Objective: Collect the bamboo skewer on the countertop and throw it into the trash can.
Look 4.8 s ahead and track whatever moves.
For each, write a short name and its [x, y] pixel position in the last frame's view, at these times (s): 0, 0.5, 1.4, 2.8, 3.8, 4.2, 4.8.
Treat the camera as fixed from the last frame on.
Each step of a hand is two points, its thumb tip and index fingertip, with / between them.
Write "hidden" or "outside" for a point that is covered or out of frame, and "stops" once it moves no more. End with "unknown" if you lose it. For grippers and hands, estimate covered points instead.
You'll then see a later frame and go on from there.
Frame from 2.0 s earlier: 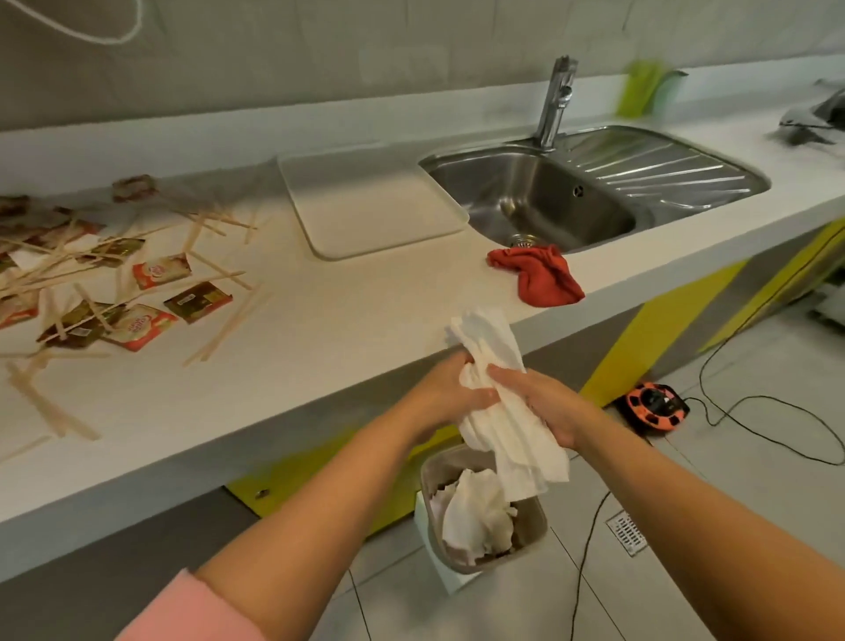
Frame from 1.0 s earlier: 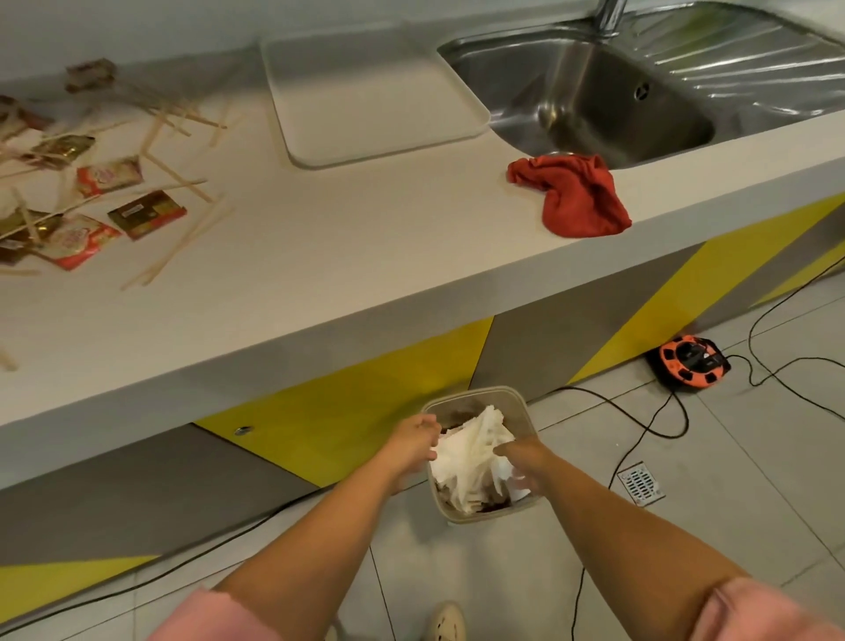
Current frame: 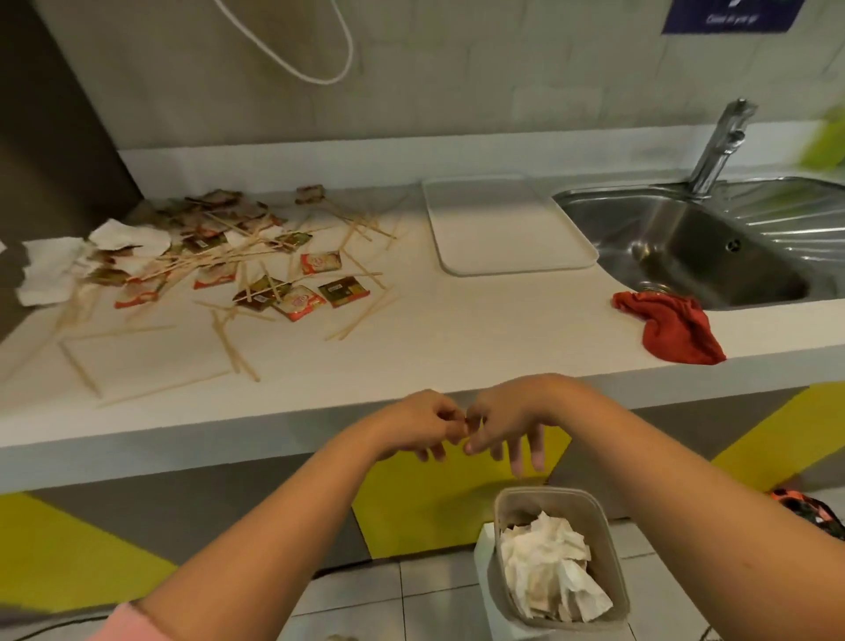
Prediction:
large bundle of bamboo skewers: [232, 348] [232, 348] [243, 361] [191, 350] [215, 286] [189, 274] [186, 274]
left hand: [467, 428]/[468, 435] [343, 340]/[352, 343] [225, 341]/[242, 335] [170, 358]/[166, 370] [212, 263]/[220, 263] [190, 255]/[200, 259] [190, 254]/[199, 259]
right hand: [463, 449]/[469, 442] [369, 325]/[363, 329] [331, 307]/[340, 315] [268, 301]/[264, 309] [216, 259]/[216, 263] [267, 264]/[282, 269] [238, 266]/[253, 263]

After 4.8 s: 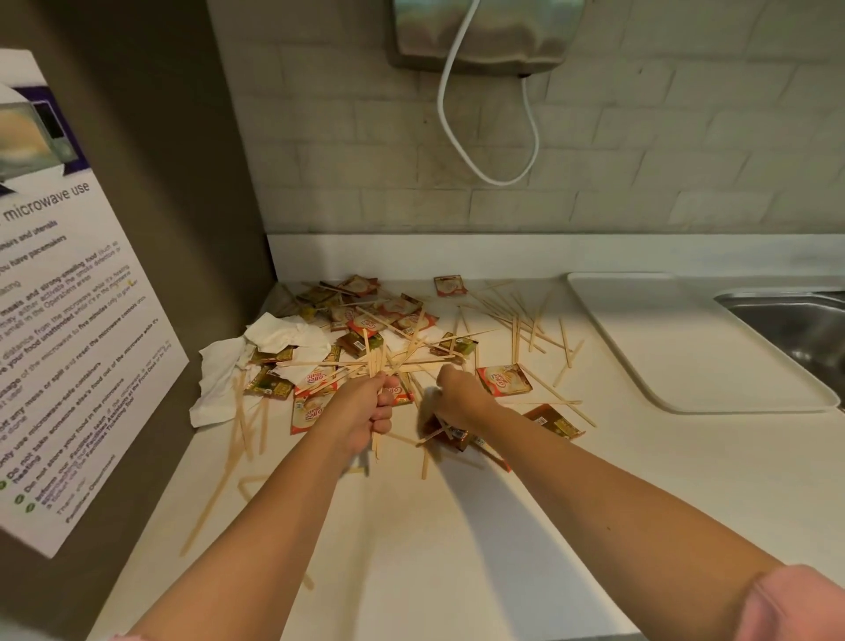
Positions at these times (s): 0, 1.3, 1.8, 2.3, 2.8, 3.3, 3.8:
large bundle of bamboo skewers: [374, 397] [364, 398] [373, 397] [378, 392] [428, 381] [414, 365] [437, 348]
left hand: [381, 375]/[398, 385] [376, 375]/[391, 385] [386, 382]/[396, 391] [388, 382]/[399, 389] [435, 360]/[449, 371] [415, 338]/[437, 356] [439, 337]/[455, 344]
right hand: [431, 391]/[439, 384] [446, 413]/[442, 413] [423, 434]/[439, 408] [439, 399]/[443, 411] [434, 363]/[441, 374] [431, 366]/[416, 374] [466, 343]/[444, 342]

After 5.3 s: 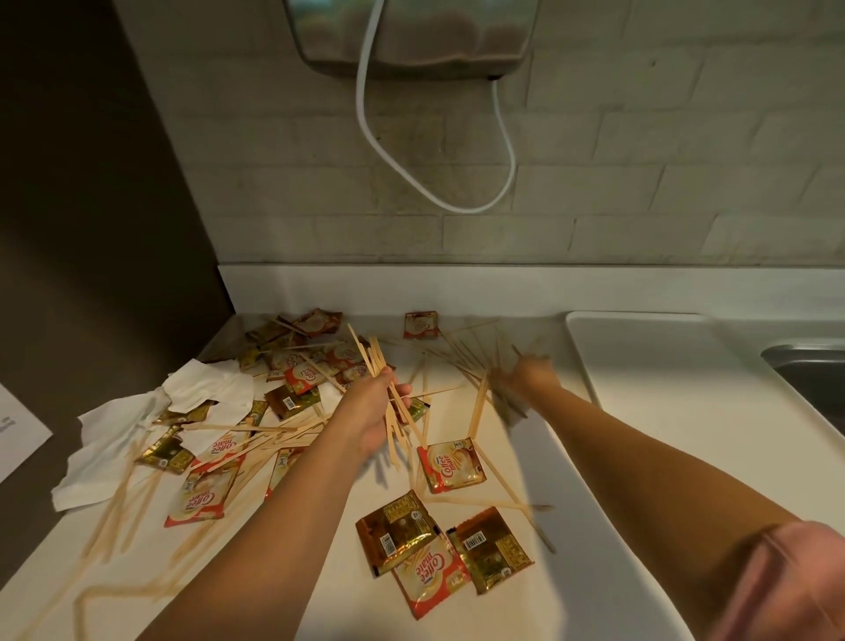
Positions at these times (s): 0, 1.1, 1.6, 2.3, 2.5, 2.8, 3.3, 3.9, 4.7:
large bundle of bamboo skewers: [387, 393] [393, 400] [393, 404] [421, 477] [481, 531] outside outside outside outside
left hand: [389, 372]/[399, 379] [397, 384]/[406, 393] [389, 384]/[410, 401] [422, 464]/[441, 475] [483, 510]/[505, 498] [640, 618]/outside outside outside outside
right hand: [499, 365]/[516, 376] [483, 391]/[490, 393] [406, 413]/[402, 426] [421, 475]/[428, 493] [488, 518]/[495, 557] [654, 625]/outside outside outside outside

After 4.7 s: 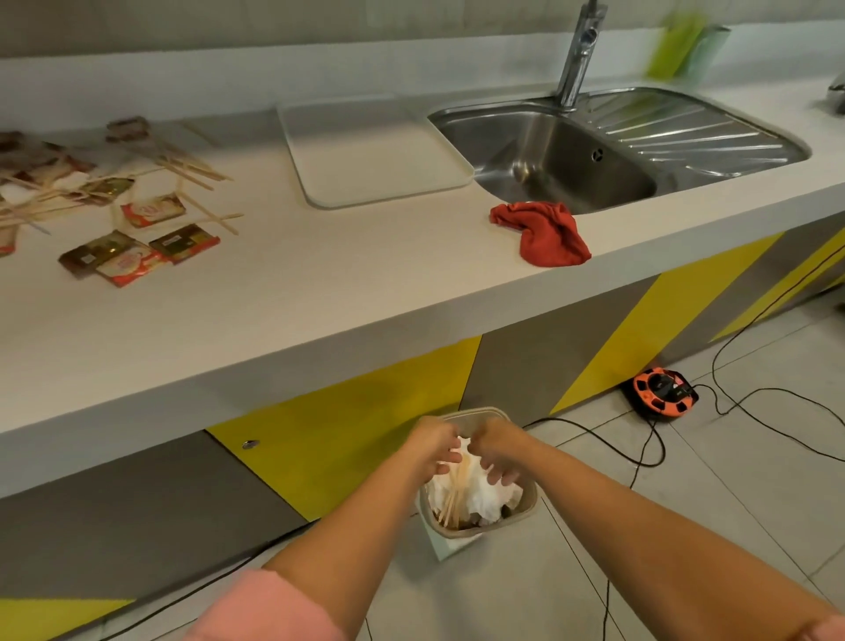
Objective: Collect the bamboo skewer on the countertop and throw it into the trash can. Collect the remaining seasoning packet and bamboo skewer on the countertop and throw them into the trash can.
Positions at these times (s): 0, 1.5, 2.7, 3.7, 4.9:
stack of red and gold seasoning packets: [135, 258] [137, 259] [26, 189] [9, 195] [45, 181]
left hand: [457, 434]/[465, 438] [114, 240]/[91, 236] [18, 174]/[32, 165] outside/[6, 176] [37, 157]/[37, 158]
right hand: [474, 446]/[473, 452] [173, 252]/[176, 244] [16, 141]/[24, 145] [61, 193]/[65, 194] [142, 208]/[148, 198]

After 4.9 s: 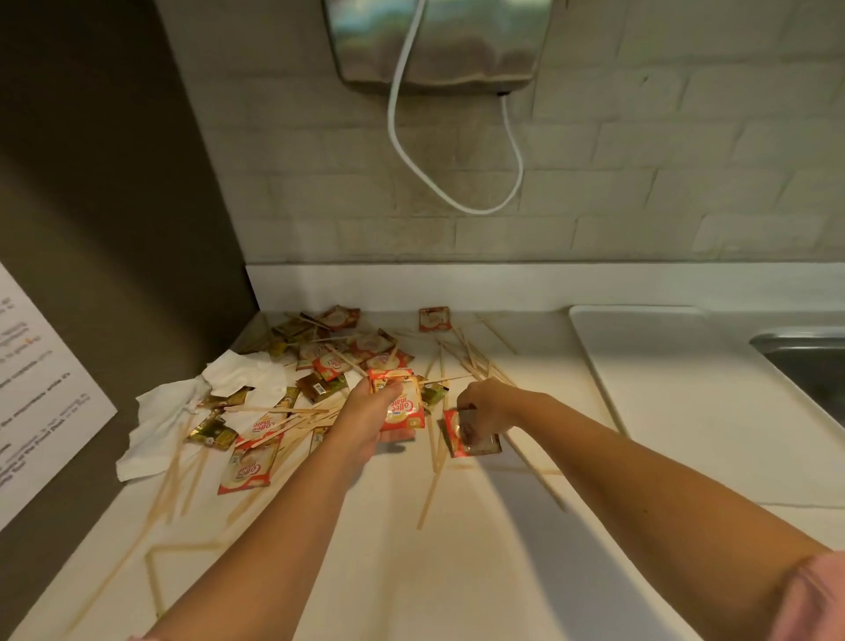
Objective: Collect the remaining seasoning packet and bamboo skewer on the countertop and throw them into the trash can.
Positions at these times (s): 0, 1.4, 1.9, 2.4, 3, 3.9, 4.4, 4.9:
stack of red and gold seasoning packets: [399, 400] [395, 374] [396, 374] [393, 377] [406, 387] outside outside outside
small bundle of bamboo skewers: [473, 362] [481, 375] [471, 367] [466, 365] [495, 383] outside outside outside
left hand: [404, 384]/[401, 379] [392, 361]/[390, 364] [393, 364]/[388, 364] [386, 362]/[380, 362] [406, 373]/[405, 369] [736, 635]/[753, 636] outside outside
right hand: [466, 440]/[467, 423] [468, 378]/[488, 362] [476, 369]/[482, 365] [463, 360]/[467, 362] [484, 369]/[485, 381] outside outside outside

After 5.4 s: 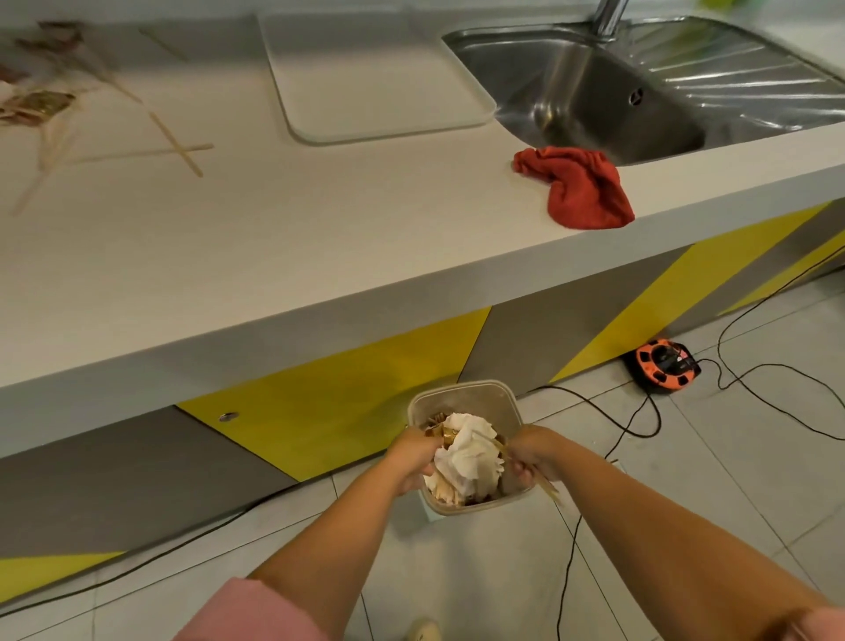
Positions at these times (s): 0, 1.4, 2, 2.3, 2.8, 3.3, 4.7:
stack of red and gold seasoning packets: [437, 432] [387, 462] hidden hidden hidden hidden hidden
small bundle of bamboo skewers: [526, 467] [456, 410] [456, 410] hidden hidden hidden hidden
pair of bamboo skewers: [174, 147] [174, 147] [174, 147] [158, 138] [153, 142] [161, 136] outside
few bamboo skewers: [42, 165] [42, 165] [42, 165] [42, 165] [57, 157] [73, 130] outside
left hand: [440, 441]/[442, 443] [302, 297]/[308, 310] [52, 154]/[62, 162] [18, 140]/[28, 144] [63, 138]/[27, 120] [39, 151]/[53, 148] outside/[2, 39]
right hand: [520, 455]/[512, 460] [323, 321]/[344, 324] [173, 165]/[189, 163] [167, 140]/[183, 141] [182, 137]/[201, 148] [187, 145]/[213, 156] outside

